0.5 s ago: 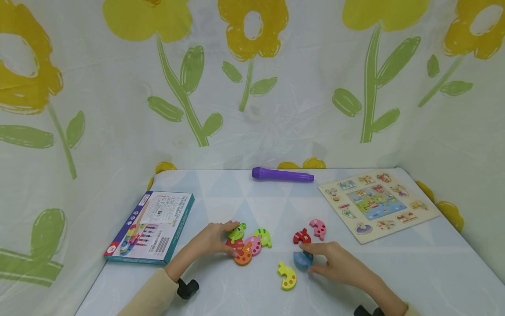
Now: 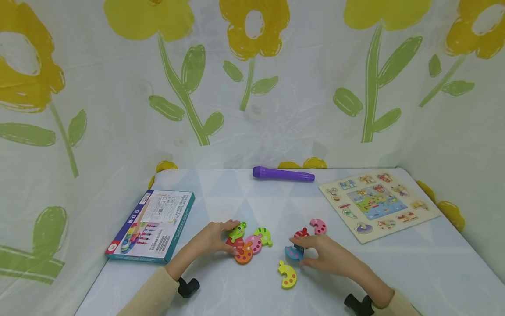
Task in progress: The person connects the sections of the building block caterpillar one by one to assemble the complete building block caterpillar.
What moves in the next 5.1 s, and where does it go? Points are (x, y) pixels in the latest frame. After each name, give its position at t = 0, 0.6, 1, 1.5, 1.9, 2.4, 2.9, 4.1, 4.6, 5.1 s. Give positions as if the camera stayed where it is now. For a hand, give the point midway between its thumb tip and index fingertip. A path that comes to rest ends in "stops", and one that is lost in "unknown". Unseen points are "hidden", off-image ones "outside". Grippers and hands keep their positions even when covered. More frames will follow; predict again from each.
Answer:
blue caterpillar block: (294, 254) (280, 249) (276, 248) (272, 247) (271, 246) (271, 247) (270, 247) (270, 242) stops
right hand: (293, 254) (279, 249) (275, 249) (271, 247) (270, 247) (269, 250) (272, 248) (284, 275) (280, 279) (280, 274)

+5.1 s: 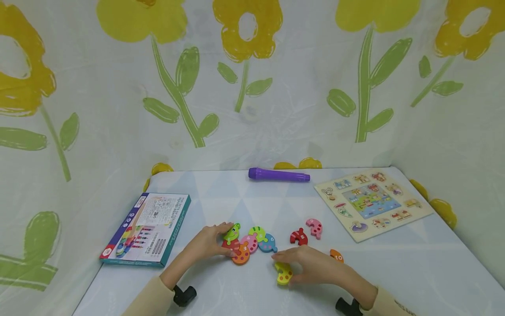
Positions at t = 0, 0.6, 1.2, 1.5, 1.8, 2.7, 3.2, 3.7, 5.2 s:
yellow caterpillar block: (283, 273) (283, 259) (280, 254) stops
right hand: (277, 274) (277, 261) (275, 254) (274, 251) (274, 251) (275, 253) (277, 253) (285, 248) (298, 241)

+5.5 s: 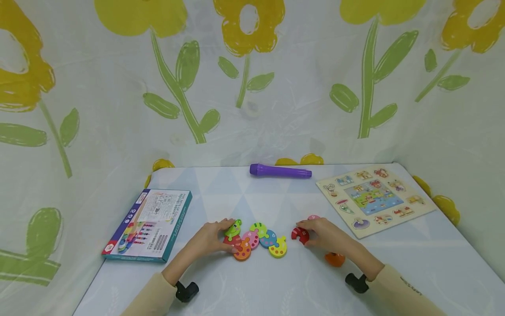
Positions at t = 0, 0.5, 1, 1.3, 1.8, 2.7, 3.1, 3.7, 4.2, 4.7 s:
red caterpillar block: (301, 234) (298, 232) (293, 232) (291, 234) (287, 235) stops
right hand: (300, 238) (298, 237) (293, 236) (290, 238) (287, 239) (286, 240) (286, 240) (286, 240) (296, 234) (306, 231)

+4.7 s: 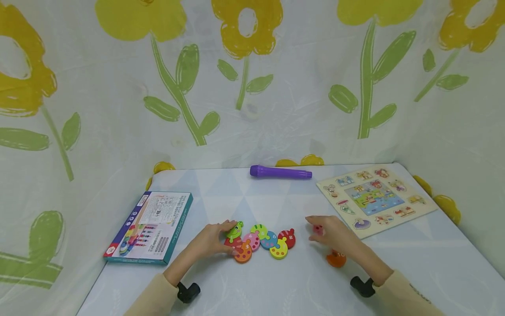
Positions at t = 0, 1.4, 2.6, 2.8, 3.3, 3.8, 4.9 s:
pink caterpillar block: (318, 228) (309, 223) (295, 229) stops
right hand: (306, 231) (308, 226) (294, 231) (293, 231) (293, 234) (294, 234) (301, 235)

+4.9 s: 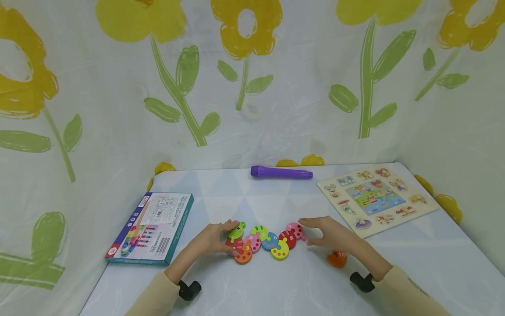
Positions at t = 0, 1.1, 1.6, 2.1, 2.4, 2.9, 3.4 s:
orange caterpillar tail block: (337, 258) (337, 258) (337, 257) (320, 248) (313, 243) (306, 239) hidden
right hand: (302, 235) (327, 253) (331, 259) (316, 248) (309, 244) (302, 241) unknown

